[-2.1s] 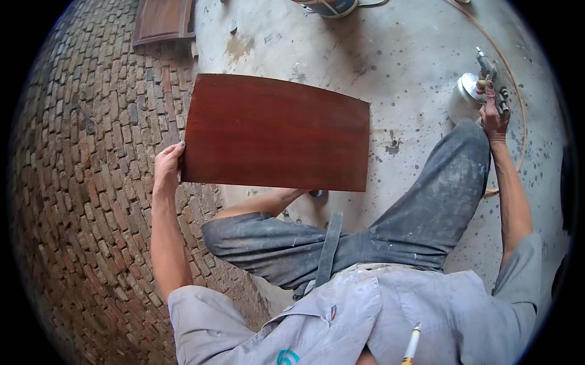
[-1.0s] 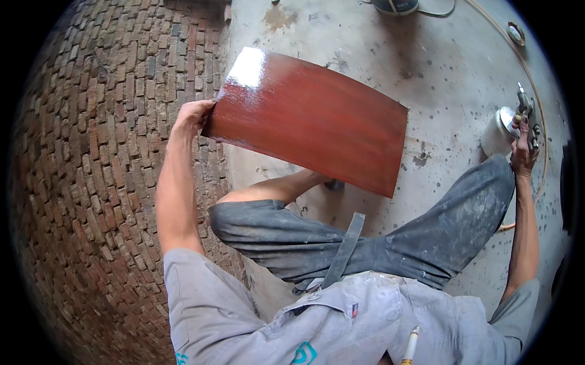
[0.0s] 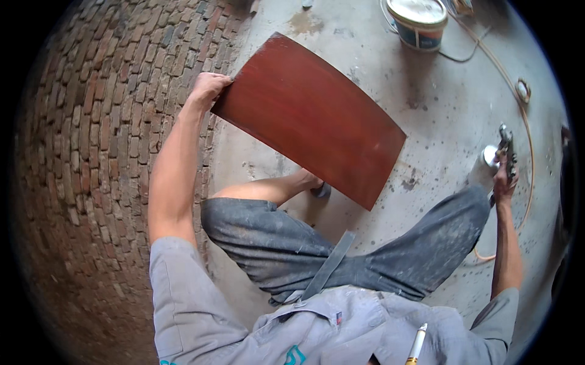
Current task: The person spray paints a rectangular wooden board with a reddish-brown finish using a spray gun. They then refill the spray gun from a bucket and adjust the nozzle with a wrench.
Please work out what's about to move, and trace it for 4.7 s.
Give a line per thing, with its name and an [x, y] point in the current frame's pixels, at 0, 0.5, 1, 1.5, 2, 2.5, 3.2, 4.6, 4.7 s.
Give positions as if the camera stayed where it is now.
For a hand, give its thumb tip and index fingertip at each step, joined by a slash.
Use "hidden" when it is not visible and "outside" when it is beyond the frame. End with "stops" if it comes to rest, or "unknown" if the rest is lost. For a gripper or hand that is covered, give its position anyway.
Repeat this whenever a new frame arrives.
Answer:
reddish-brown rectangular wooden board: [311, 117] [306, 116] [321, 123] [319, 127] [327, 124] [333, 135] [331, 139] stops
metal spray gun with paint cup: [501, 153] [476, 152] [336, 191] [289, 184] [276, 180] [346, 217] [398, 185] [334, 125] [342, 131]
left hand: [232, 80]/[232, 81] [239, 94]/[238, 96] [257, 101]/[256, 104] [271, 115]/[267, 118] [274, 116]/[273, 118] [265, 120]/[266, 123] [263, 127]/[266, 127] [270, 124]/[272, 126] [269, 125]/[271, 126]
right hand: [502, 156]/[500, 153] [476, 154]/[475, 151] [337, 193]/[335, 170] [285, 185]/[283, 168] [272, 180]/[268, 164] [347, 222]/[339, 201] [391, 173]/[395, 166] [320, 109]/[333, 115] [330, 113]/[347, 125]

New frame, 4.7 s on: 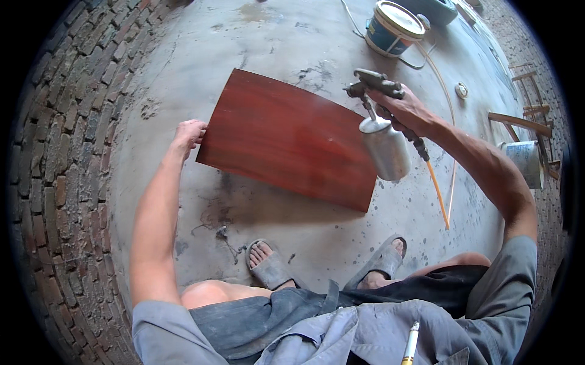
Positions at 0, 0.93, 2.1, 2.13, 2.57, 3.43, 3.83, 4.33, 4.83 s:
reddish-brown rectangular wooden board: [290, 139] [274, 145] [281, 143] [280, 143] [279, 142] [285, 140] [285, 141] [289, 141] [295, 147]
metal spray gun with paint cup: [378, 113] [272, 109] [282, 115] [280, 115] [316, 134] [333, 136] [300, 83] [368, 116] [422, 153]
right hand: [369, 89]/[381, 107] [254, 88]/[255, 94] [266, 100]/[264, 101] [265, 99]/[264, 102] [298, 118]/[300, 122] [320, 121]/[315, 121] [279, 57]/[289, 70] [362, 94]/[362, 106] [417, 132]/[419, 148]

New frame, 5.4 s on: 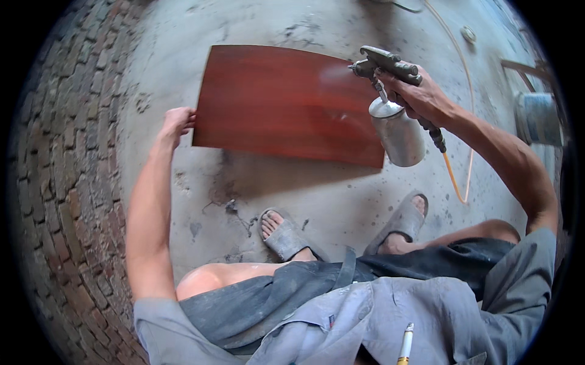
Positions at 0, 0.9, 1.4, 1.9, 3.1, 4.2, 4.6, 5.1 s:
reddish-brown rectangular wooden board: [291, 103] [291, 103] [293, 104] [280, 96] [292, 108] [64, 50] [43, 115] [54, 126]
metal spray gun with paint cup: [389, 96] [400, 109] [423, 158] [269, 164] [440, 119] [419, 98] [362, 30] outside
left hand: [191, 111]/[194, 114] [192, 110]/[195, 113] [192, 109]/[193, 114] [194, 112]/[197, 115] [185, 123]/[188, 122] unknown
right hand: [377, 71]/[387, 87] [395, 94]/[402, 106] [418, 155]/[411, 146] [265, 172]/[242, 149] [440, 110]/[438, 109] [421, 89]/[414, 78] [359, 14]/[350, 5] outside

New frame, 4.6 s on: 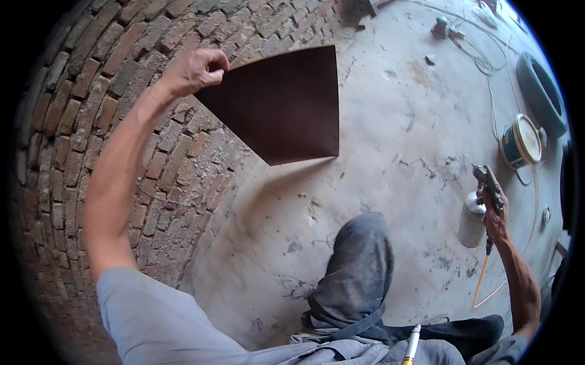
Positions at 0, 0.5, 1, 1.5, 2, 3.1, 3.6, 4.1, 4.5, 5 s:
reddish-brown rectangular wooden board: [282, 102] [275, 114] [246, 145] [209, 162] [207, 162] [217, 155] stops
metal spray gun with paint cup: [480, 201] [450, 152] [425, 162] [415, 169] [396, 177] [364, 162] [356, 149] [355, 145] [354, 150] [213, 116]
lit cigarette: [412, 344] [412, 344] [412, 344] [412, 344] [412, 344] [412, 344] [412, 344] [380, 252] [332, 249] [300, 246]
left hand: [220, 73]/[222, 71] [202, 92]/[205, 88] [185, 98]/[185, 99] [168, 124]/[169, 121] [163, 125]/[163, 127] [203, 138]/[195, 130] [263, 315]/[258, 315] [174, 226]/[235, 205] [162, 259]/[200, 227] [287, 262]/[282, 246]
right hand: [484, 191]/[483, 179] [451, 144]/[448, 139] [423, 154]/[422, 139] [413, 163]/[411, 148] [396, 172]/[394, 159] [360, 161]/[354, 150] [350, 143]/[349, 139] [349, 138]/[353, 139] [341, 140]/[344, 137] [192, 110]/[199, 95]

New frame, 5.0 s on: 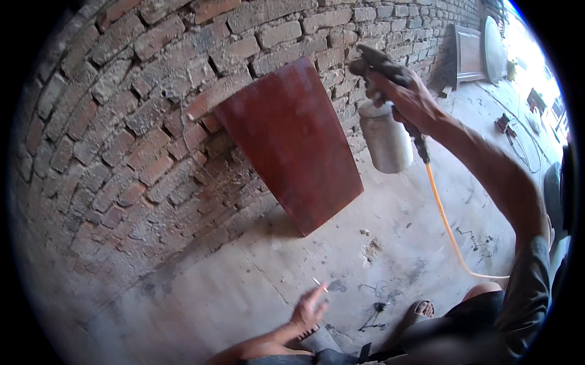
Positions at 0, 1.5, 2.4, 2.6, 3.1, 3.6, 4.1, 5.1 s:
metal spray gun with paint cup: [380, 99] [335, 102] [339, 108] [353, 103] [319, 137] [334, 140] [350, 139] [364, 146]
lit cigarette: [321, 286] [340, 312] stops
left hand: [331, 303]/[328, 283] [341, 331]/[344, 313] stops
right hand: [372, 75]/[367, 68] [318, 82]/[322, 88] [328, 93]/[324, 92] [342, 87]/[342, 89] [311, 127]/[311, 126] [331, 139]/[322, 117] [343, 137]/[339, 119] [360, 143]/[358, 129]

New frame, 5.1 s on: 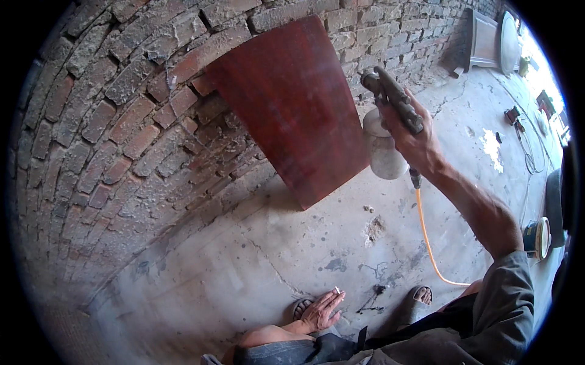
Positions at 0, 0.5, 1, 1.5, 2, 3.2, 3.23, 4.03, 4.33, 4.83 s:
metal spray gun with paint cup: [387, 114] [334, 158] [394, 126] [352, 169] [390, 151] [403, 156] [405, 156] [377, 190] [405, 168] [357, 211]
right hand: [383, 110]/[381, 94] [338, 166]/[324, 125] [392, 126]/[388, 101] [353, 175]/[343, 136] [389, 151]/[385, 121] [400, 160]/[397, 133] [402, 157]/[399, 130] [374, 197]/[368, 165] [402, 169]/[401, 142] [359, 219]/[348, 187]

